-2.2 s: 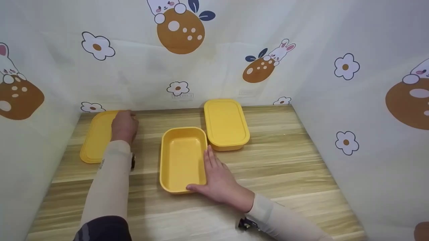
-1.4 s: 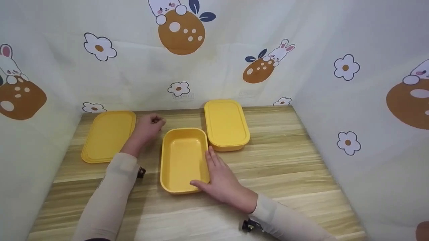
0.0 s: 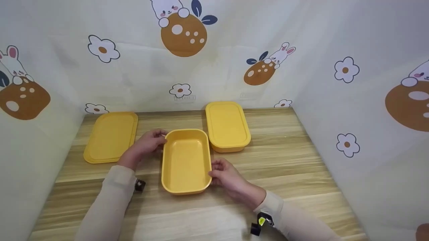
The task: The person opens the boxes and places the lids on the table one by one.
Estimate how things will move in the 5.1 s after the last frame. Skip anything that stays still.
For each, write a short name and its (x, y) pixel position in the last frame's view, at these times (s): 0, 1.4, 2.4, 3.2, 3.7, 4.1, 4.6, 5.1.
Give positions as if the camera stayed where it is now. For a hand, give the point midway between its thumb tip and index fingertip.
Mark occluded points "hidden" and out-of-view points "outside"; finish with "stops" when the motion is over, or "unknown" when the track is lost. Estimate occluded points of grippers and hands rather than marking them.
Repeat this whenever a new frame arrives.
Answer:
yellow plastic box: (186, 162) (186, 162) (182, 154) (169, 141) (163, 135) (157, 130) (153, 128) (151, 126)
left hand: (166, 140) (165, 140) (161, 134) (145, 125) (139, 120) (134, 114) (129, 112) (128, 111)
right hand: (206, 171) (206, 171) (203, 162) (190, 148) (183, 141) (177, 135) (172, 132) (171, 131)

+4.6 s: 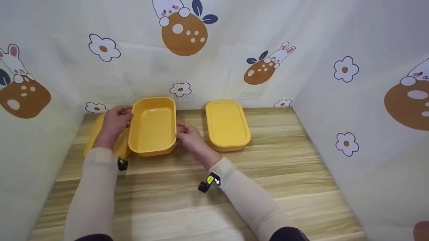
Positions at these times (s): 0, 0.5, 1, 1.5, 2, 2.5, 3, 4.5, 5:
left hand: (130, 111) (128, 109) (127, 109) (128, 112) (128, 115) (128, 116) (128, 117) (147, 113) (193, 135)
right hand: (172, 131) (171, 130) (169, 130) (168, 131) (168, 133) (168, 133) (168, 132) (184, 137) (221, 147)

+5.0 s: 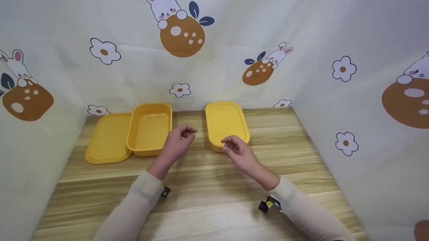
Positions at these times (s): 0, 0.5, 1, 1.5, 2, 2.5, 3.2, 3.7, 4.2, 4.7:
left hand: (192, 136) (202, 146) (202, 146) (201, 144) (203, 136) (207, 131) (208, 133) (208, 133) (207, 132) (203, 134)
right hand: (219, 147) (238, 143) (241, 141) (246, 134) (247, 117) (241, 108) (235, 107) (234, 109) stops

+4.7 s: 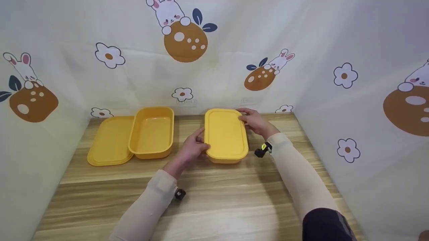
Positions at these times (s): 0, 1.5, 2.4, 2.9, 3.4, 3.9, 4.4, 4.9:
yellow plastic box: (226, 139) (215, 161) stops
yellow plastic lid: (226, 133) (215, 157) stops
left hand: (204, 139) (191, 162) (191, 164) (190, 164) (191, 162) (204, 165) stops
right hand: (233, 116) (224, 135) stops

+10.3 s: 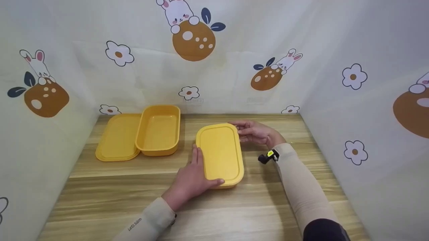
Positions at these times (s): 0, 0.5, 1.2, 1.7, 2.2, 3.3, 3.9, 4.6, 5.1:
yellow plastic lid: (220, 153) (220, 152) (220, 153) (223, 149) (231, 143) (262, 131) (283, 131) (286, 129) (294, 128)
right hand: (229, 130) (229, 129) (231, 129) (235, 126) (247, 121) (277, 106) (287, 104) (292, 105) (294, 105)

